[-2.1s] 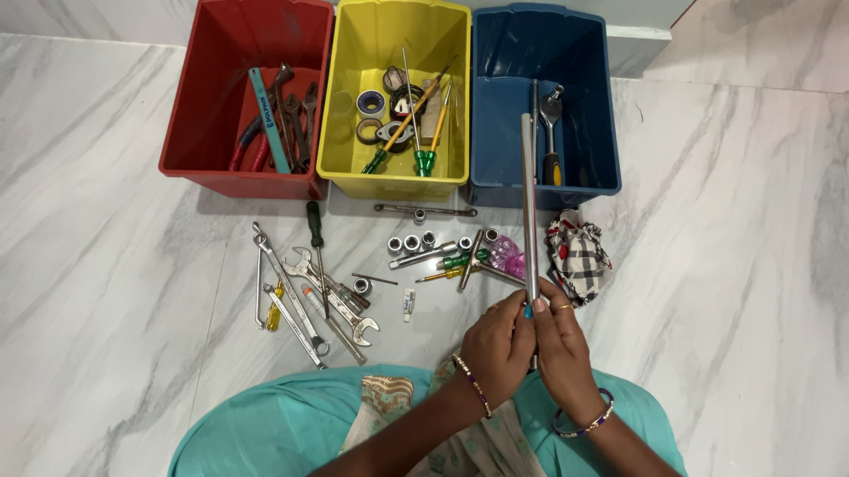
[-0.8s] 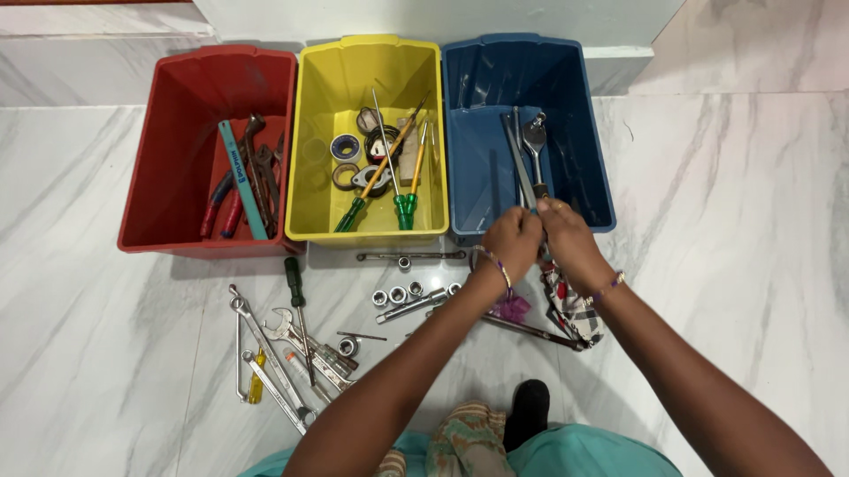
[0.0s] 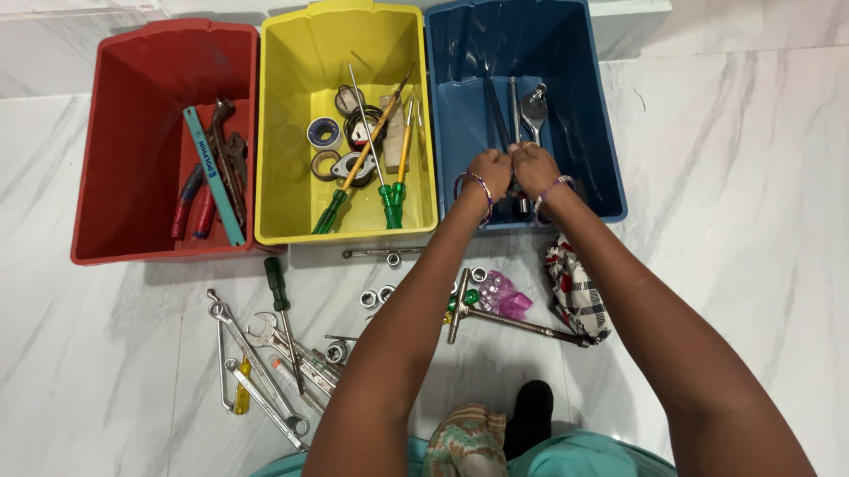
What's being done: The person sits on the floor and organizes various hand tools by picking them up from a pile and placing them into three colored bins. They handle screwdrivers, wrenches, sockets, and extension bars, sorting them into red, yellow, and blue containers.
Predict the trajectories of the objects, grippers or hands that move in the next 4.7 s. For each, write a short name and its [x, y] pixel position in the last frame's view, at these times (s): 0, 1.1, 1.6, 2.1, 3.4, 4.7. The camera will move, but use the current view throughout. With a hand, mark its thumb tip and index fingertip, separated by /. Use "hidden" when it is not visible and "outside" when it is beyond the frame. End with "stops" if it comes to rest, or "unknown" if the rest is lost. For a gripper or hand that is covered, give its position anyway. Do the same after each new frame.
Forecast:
long steel socket handle bar: [504, 139] [489, 138] [488, 140] [488, 140] [485, 141] [485, 132]
left hand: [507, 154]/[508, 167] [501, 197]/[498, 202] [507, 202]/[502, 211] [504, 205]/[500, 208] [506, 214]/[499, 200] [512, 191]/[497, 155]
right hand: [512, 146]/[506, 158] [497, 204]/[501, 213] [491, 203]/[492, 210] [497, 203]/[497, 206] [499, 215]/[500, 218] [495, 166]/[494, 157]

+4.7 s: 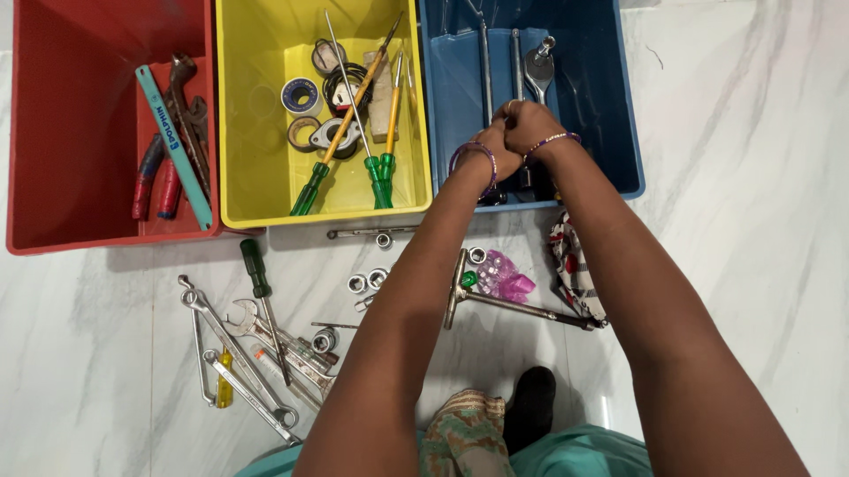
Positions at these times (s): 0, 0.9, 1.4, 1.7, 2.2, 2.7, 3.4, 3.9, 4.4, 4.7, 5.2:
left hand: [516, 158]/[501, 117] [519, 125]/[517, 74] [481, 232]/[468, 161] [441, 322]/[424, 269] [399, 373]/[389, 348] [402, 336]/[391, 302] [379, 314]/[374, 301] [329, 307]/[328, 299] [301, 326]/[289, 309] [292, 315]/[287, 301] [290, 315]/[285, 299]
right hand: [499, 129]/[497, 120] [512, 79]/[512, 54] [458, 173]/[459, 132] [417, 266]/[407, 226] [395, 340]/[384, 312] [400, 324]/[395, 305] [390, 327]/[384, 308] [353, 346]/[347, 334] [335, 334]/[327, 329] [337, 333]/[327, 326] [314, 347]/[281, 339]

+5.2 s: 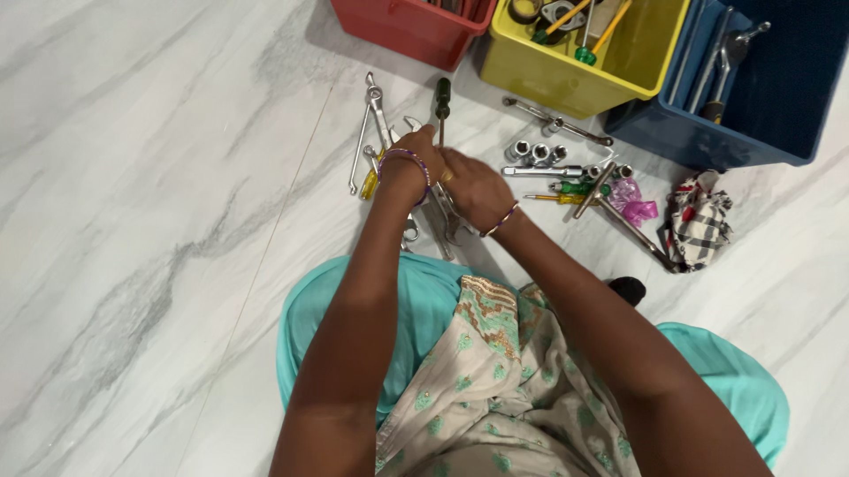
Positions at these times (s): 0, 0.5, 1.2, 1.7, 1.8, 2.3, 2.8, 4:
long screwdriver with dark green handle: [442, 133] [501, 85] [531, 177] [493, 192] [490, 197] [482, 222] [525, 206] [628, 218]
left hand: [436, 153]/[430, 142] [466, 139]/[447, 92] [550, 203]/[554, 185] [494, 179]/[510, 184] [483, 164]/[500, 174] [424, 125]/[443, 140] [529, 182]/[538, 198] [583, 245]/[573, 268]
right hand: [453, 186]/[436, 160] [525, 79]/[525, 67] [556, 210]/[559, 179] [514, 229]/[530, 197] [513, 234]/[528, 200] [512, 249]/[493, 255] [547, 211]/[523, 226] [699, 176]/[661, 183]

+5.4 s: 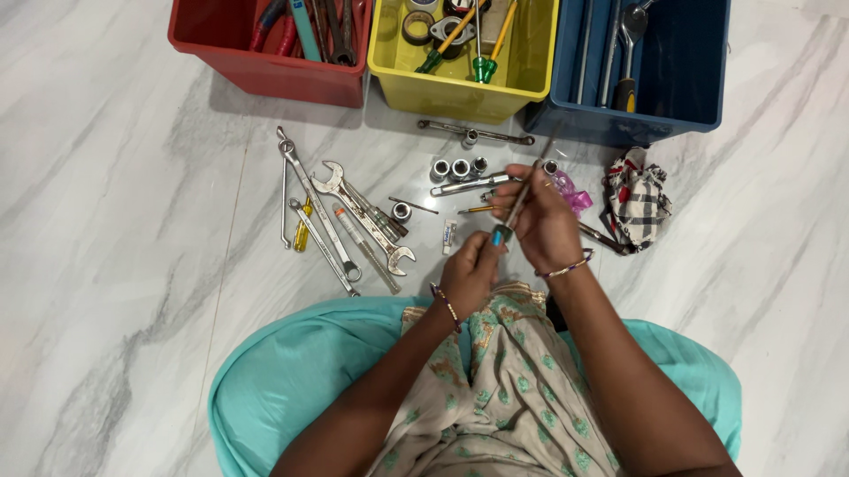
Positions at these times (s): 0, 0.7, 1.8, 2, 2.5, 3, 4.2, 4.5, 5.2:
long screwdriver with dark green handle: [515, 212] [464, 159] [493, 51] [481, 3] outside outside outside [425, 1] [426, 26]
left hand: [498, 241]/[503, 250] [453, 218]/[448, 189] [474, 137]/[469, 97] [468, 85]/[467, 47] [448, 46]/[444, 19] [425, 41]/[431, 29] [425, 31]/[427, 20] [433, 9]/outside [478, 66]/[478, 53]
right hand: [544, 173]/[512, 174] [464, 237]/[461, 201] [488, 140]/[485, 104] [476, 90]/[471, 59] [459, 48]/[456, 28] [441, 39]/[438, 31] [431, 36]/[425, 27] [435, 15]/outside [489, 84]/[483, 60]

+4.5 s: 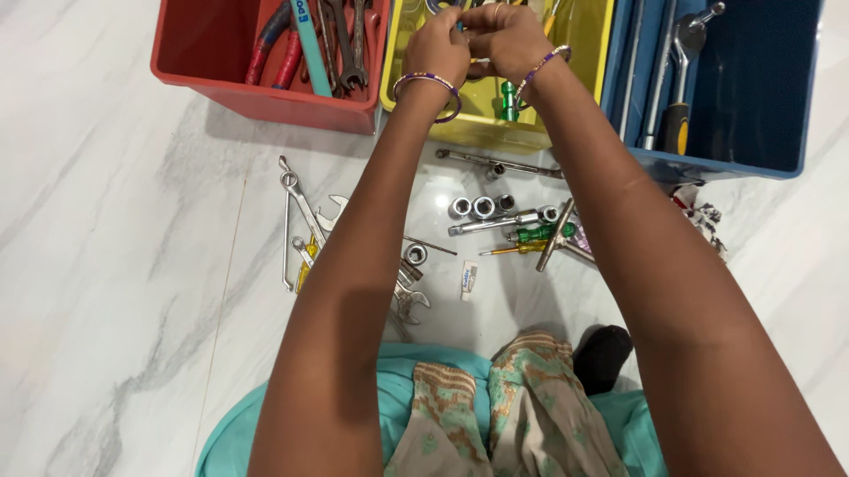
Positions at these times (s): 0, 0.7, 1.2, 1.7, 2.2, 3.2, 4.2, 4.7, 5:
long screwdriver with dark green handle: [447, 49] [443, 151] stops
small yellow tester screwdriver: [515, 249] [515, 249] hidden hidden hidden [491, 276] [479, 260] [494, 246] [494, 238]
left hand: [458, 31]/[462, 13] [508, 111]/[508, 93] [477, 231]/[475, 217] [476, 240]/[476, 229] [477, 242]/[475, 220] [477, 256]/[499, 240] [475, 254]/[492, 248] [485, 259]/[489, 239] [484, 262]/[489, 241]
right hand: [461, 44]/[452, 25] [520, 135]/[514, 105] [491, 246]/[484, 230] [491, 250]/[486, 241] [491, 244]/[486, 238] [510, 264]/[486, 235] [499, 268]/[479, 286] [498, 270]/[491, 258] [500, 270]/[493, 251]

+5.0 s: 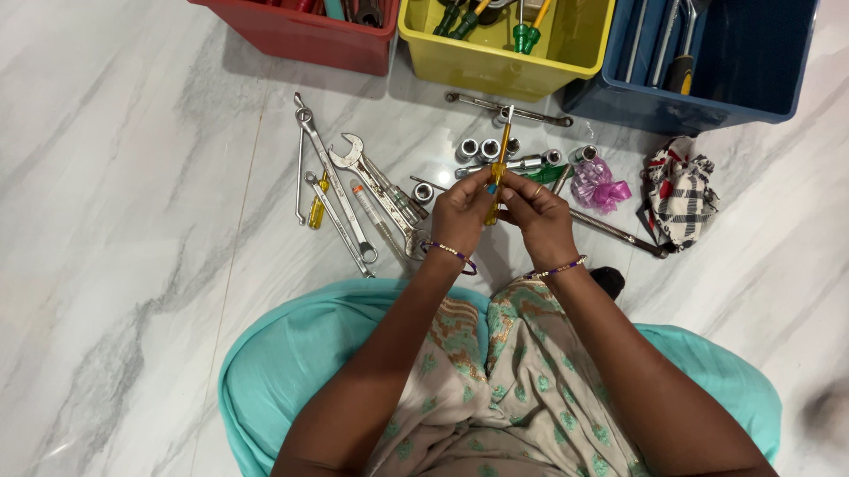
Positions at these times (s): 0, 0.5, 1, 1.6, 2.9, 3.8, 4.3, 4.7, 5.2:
small yellow tester screwdriver: [500, 166] [498, 169] [500, 169] [506, 169] [509, 149] outside outside outside outside
left hand: [490, 190]/[495, 171] [489, 188]/[490, 175] [489, 187]/[491, 176] [493, 190]/[493, 182] [496, 179]/[495, 162] [546, 3]/outside outside [514, 6]/outside [522, 15]/[528, 16]
right hand: [506, 191]/[499, 176] [502, 193]/[503, 176] [505, 191]/[499, 176] [507, 192]/[510, 179] [514, 181]/[510, 163] [563, 7]/outside outside outside [532, 11]/[519, 4]

